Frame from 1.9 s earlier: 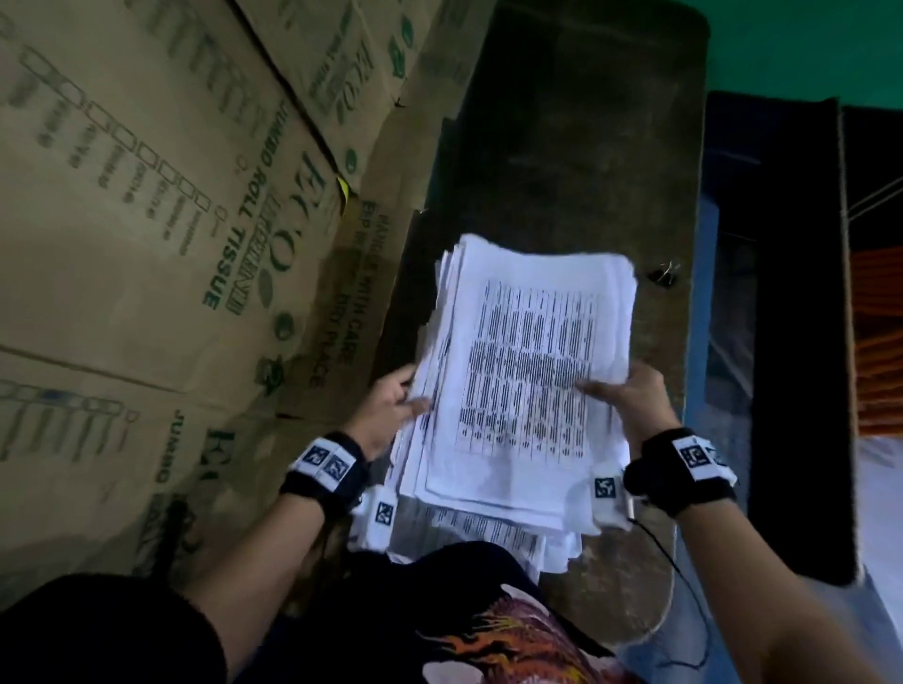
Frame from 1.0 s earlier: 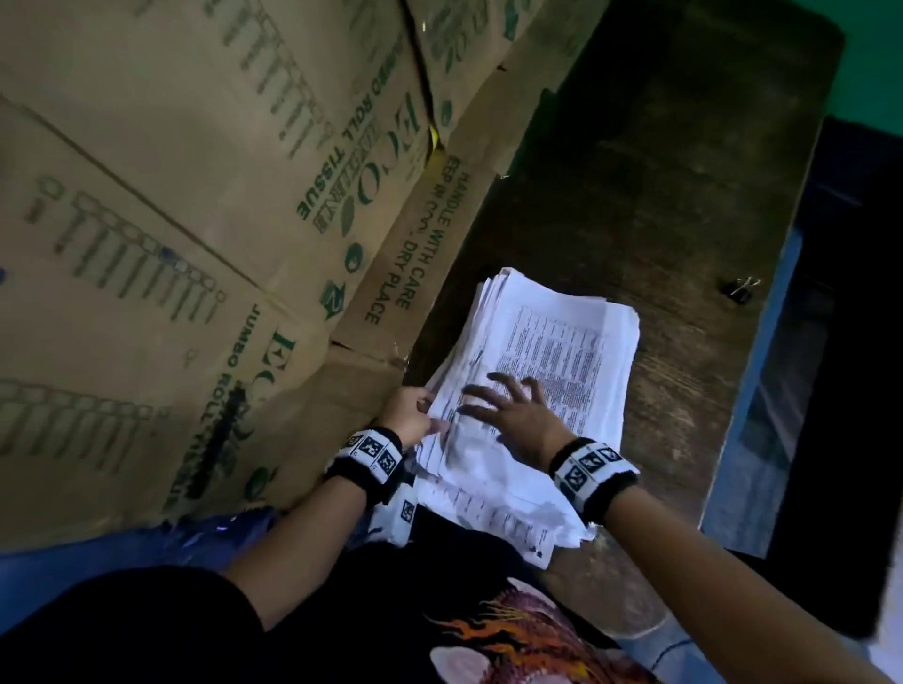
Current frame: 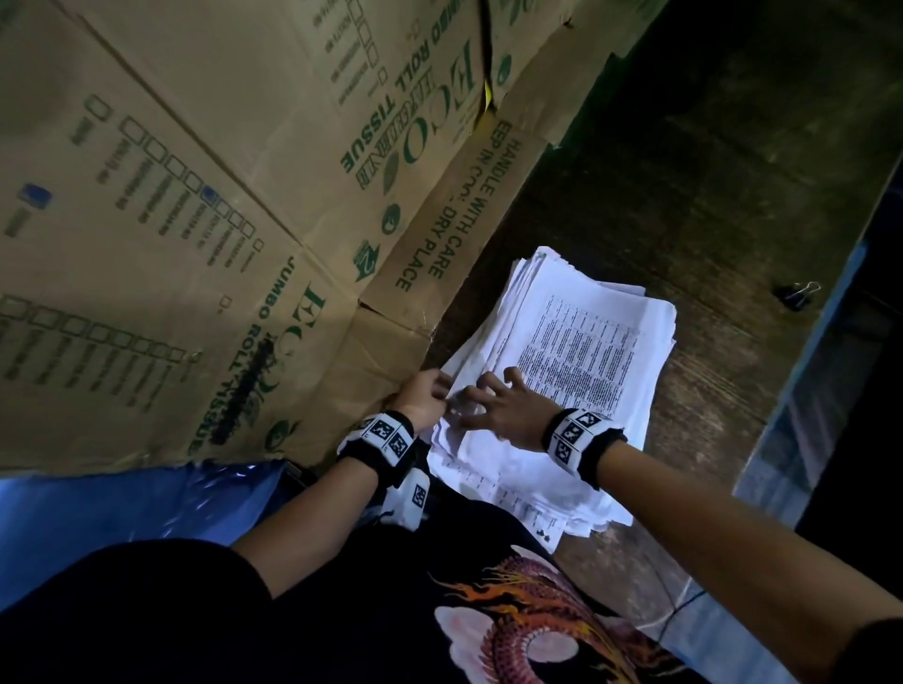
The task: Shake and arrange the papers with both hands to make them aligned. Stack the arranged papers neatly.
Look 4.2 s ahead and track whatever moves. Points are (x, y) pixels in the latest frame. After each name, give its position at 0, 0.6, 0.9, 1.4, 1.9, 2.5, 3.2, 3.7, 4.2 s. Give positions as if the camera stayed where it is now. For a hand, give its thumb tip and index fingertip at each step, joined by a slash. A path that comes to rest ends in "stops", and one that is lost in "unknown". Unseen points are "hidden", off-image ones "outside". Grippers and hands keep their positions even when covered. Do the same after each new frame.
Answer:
thick stack of printed papers: (553, 385) (554, 386) (545, 392) (547, 394) (557, 388) (543, 398) (545, 401) (553, 400) (739, 258)
left hand: (444, 405)/(450, 385) (451, 402)/(456, 412) (435, 413)/(447, 392) (467, 410)/(468, 392) (472, 389)/(479, 370) (451, 401)/(460, 381) (494, 365)/(471, 335) (529, 373)/(521, 347) (634, 243)/(594, 222)
right hand: (513, 432)/(462, 425) (486, 427)/(483, 437) (478, 425)/(444, 420) (615, 464)/(635, 470) (633, 478)/(631, 482) (600, 490)/(591, 488) (615, 429)/(646, 443) (596, 399)/(615, 398) (785, 336)/(814, 313)

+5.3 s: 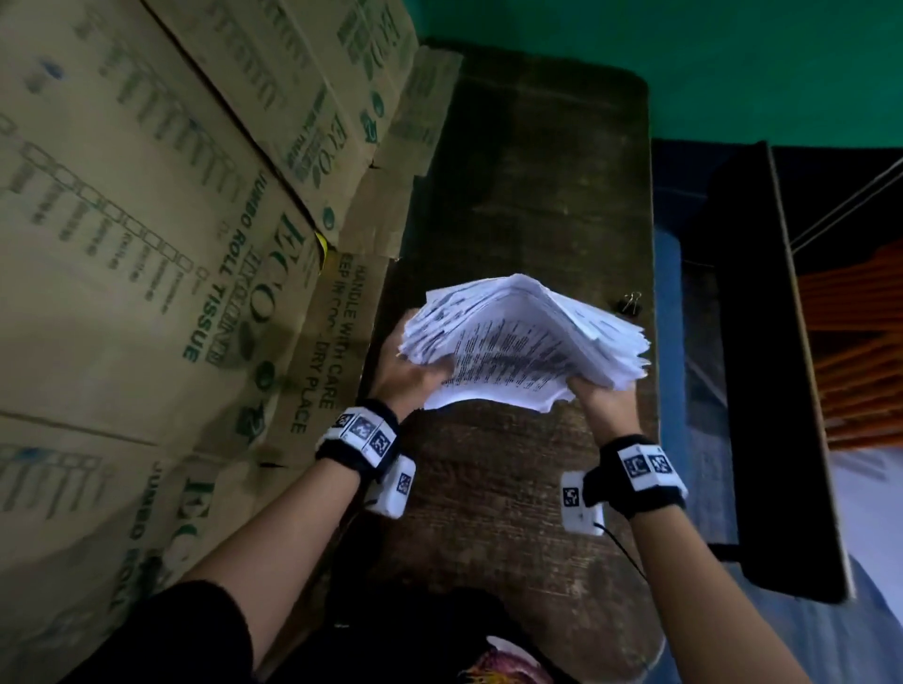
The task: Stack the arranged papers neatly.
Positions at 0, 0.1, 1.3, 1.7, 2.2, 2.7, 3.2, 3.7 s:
thick stack of printed papers: (518, 343) (515, 338) (497, 432) (490, 396) (496, 362) (490, 391) (493, 374) (513, 355)
left hand: (454, 357)/(446, 329) (457, 341)/(446, 319) (443, 400)/(435, 381) (403, 374)/(395, 357) (402, 369)/(382, 351) (395, 367)/(381, 350) (402, 367)/(397, 344) (434, 357)/(402, 297)
right hand: (567, 375)/(569, 346) (567, 364)/(565, 344) (563, 423)/(573, 383) (571, 438)/(575, 406) (585, 398)/(602, 372) (590, 404)/(592, 374) (584, 400)/(599, 365) (586, 321)/(586, 305)

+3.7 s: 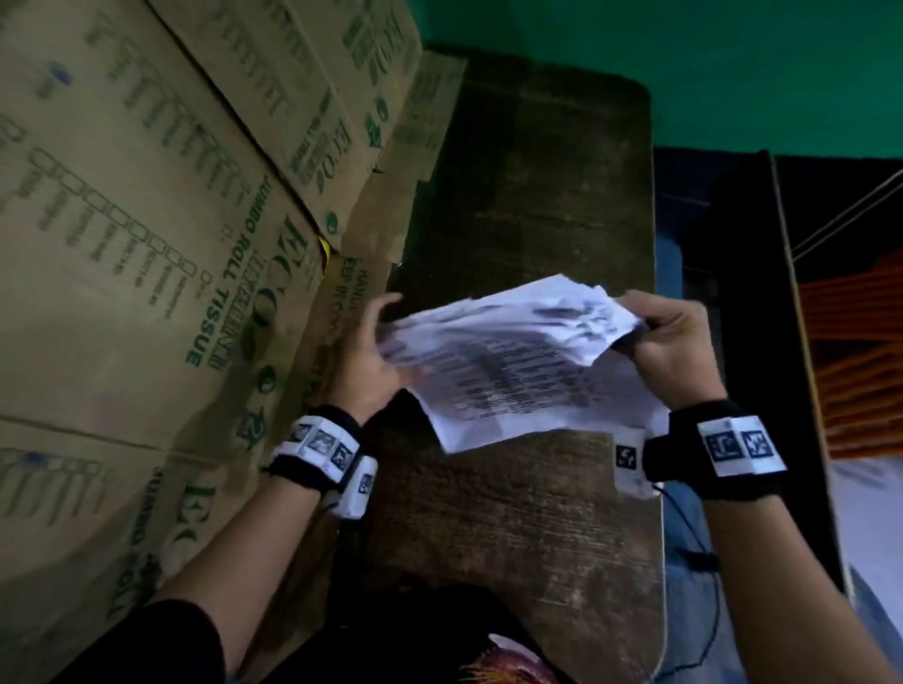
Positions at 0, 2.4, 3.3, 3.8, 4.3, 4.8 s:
thick stack of printed papers: (515, 364) (519, 350) (500, 392) (509, 350) (502, 392) (501, 342)
left hand: (436, 364)/(405, 304) (466, 336)/(452, 305) (442, 345)/(438, 348) (407, 341)/(391, 324) (408, 386)/(402, 347) (416, 356)/(387, 341)
right hand: (588, 331)/(588, 315) (570, 365)/(585, 335) (574, 393)/(596, 385) (574, 407)/(582, 389) (589, 416)/(600, 394) (576, 401)/(589, 376)

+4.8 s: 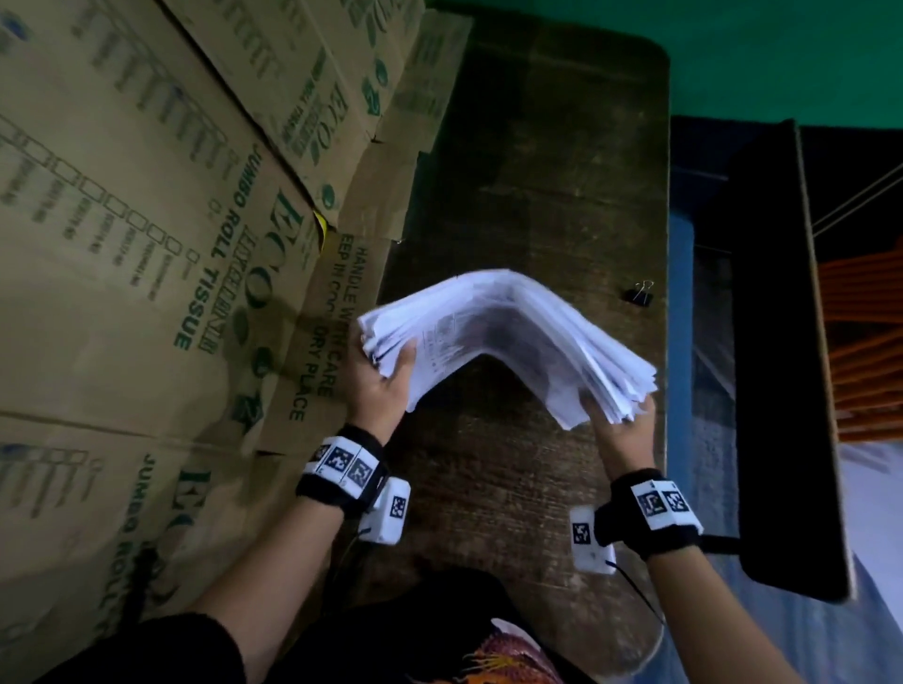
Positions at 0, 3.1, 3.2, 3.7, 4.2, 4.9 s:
thick stack of printed papers: (505, 327) (503, 380) (505, 369) (550, 364) (526, 358) (523, 334)
left hand: (416, 341)/(385, 325) (388, 388)/(360, 377) (404, 374)/(388, 363) (530, 352)/(517, 291) (465, 317)/(474, 297) (448, 331)/(425, 288)
right hand: (582, 390)/(597, 364) (612, 373)/(610, 358) (603, 365)/(610, 342) (582, 310)/(556, 274) (606, 347)/(624, 323) (600, 342)/(621, 324)

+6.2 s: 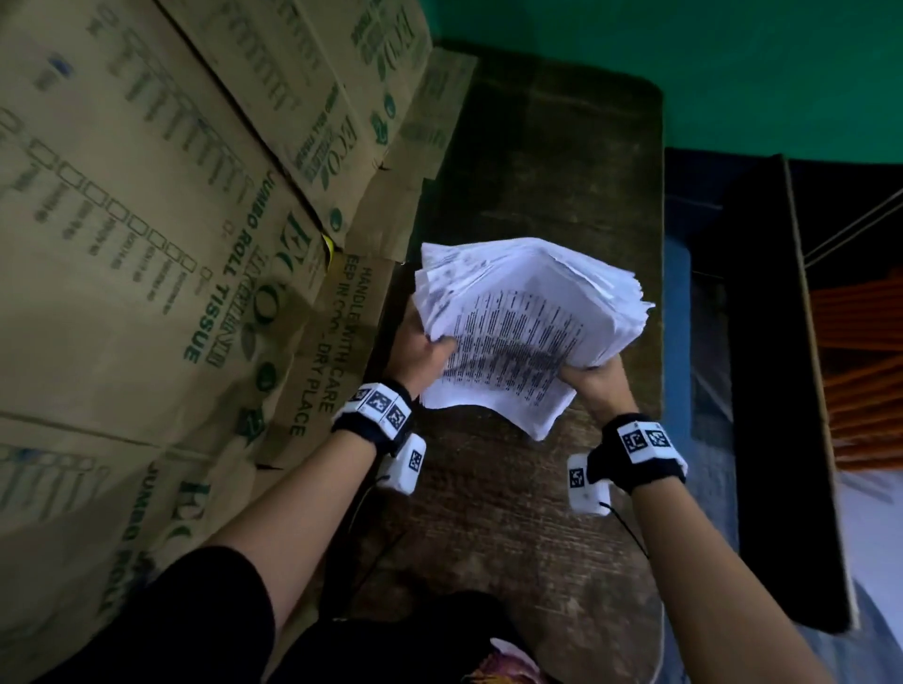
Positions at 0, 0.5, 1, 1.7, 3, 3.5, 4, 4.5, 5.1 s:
thick stack of printed papers: (519, 331) (499, 443) (491, 459) (493, 460) (505, 471) (505, 453) (493, 473) stops
thinner bundle of printed papers: hidden hidden hidden hidden (466, 385) (408, 334) (322, 286) (490, 325) (521, 359)
left hand: (448, 338)/(441, 312) (441, 398)/(420, 376) (422, 404)/(423, 399) (432, 398)/(434, 394) (462, 434)/(461, 418) (375, 340)/(351, 351) (288, 308)/(268, 296) (416, 331)/(420, 327) (449, 354)/(446, 330)
right hand: (554, 365)/(562, 330) (545, 416)/(557, 398) (524, 410)/(525, 374) (468, 382)/(456, 360) (507, 382)/(495, 373) (507, 362)/(487, 357) (449, 372)/(435, 357) (550, 321)/(553, 310) (620, 375)/(621, 336)

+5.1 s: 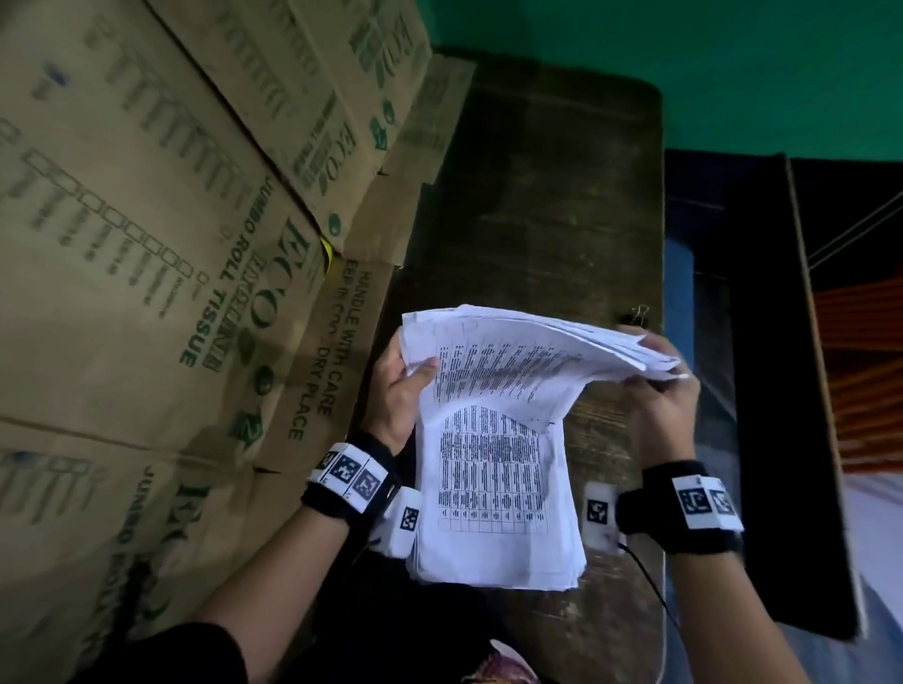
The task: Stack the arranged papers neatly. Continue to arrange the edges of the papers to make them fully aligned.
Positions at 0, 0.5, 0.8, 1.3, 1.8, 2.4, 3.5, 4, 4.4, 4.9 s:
thinner bundle of printed papers: (515, 361) (516, 333) (514, 337) (511, 326) (520, 335) (527, 352) (505, 436) (476, 469) (476, 458) (426, 461)
single printed sheet: hidden hidden hidden hidden hidden hidden hidden (568, 454) (639, 347) (493, 452)
left hand: (443, 357)/(439, 333) (453, 317)/(444, 291) (457, 337)/(436, 315) (452, 307)/(442, 292) (466, 331)/(442, 303) (479, 349)/(453, 307) (453, 377)/(445, 352) (444, 450)/(429, 407) (427, 434)/(421, 399) (446, 405)/(429, 393)
right hand: (615, 377)/(616, 338) (605, 335)/(604, 341) (604, 374)/(598, 344) (580, 338)/(580, 327) (560, 377)/(570, 353) (583, 382)/(602, 357) (591, 379)/(588, 380) (582, 461)/(589, 449) (693, 368)/(705, 364) (548, 443)/(549, 426)

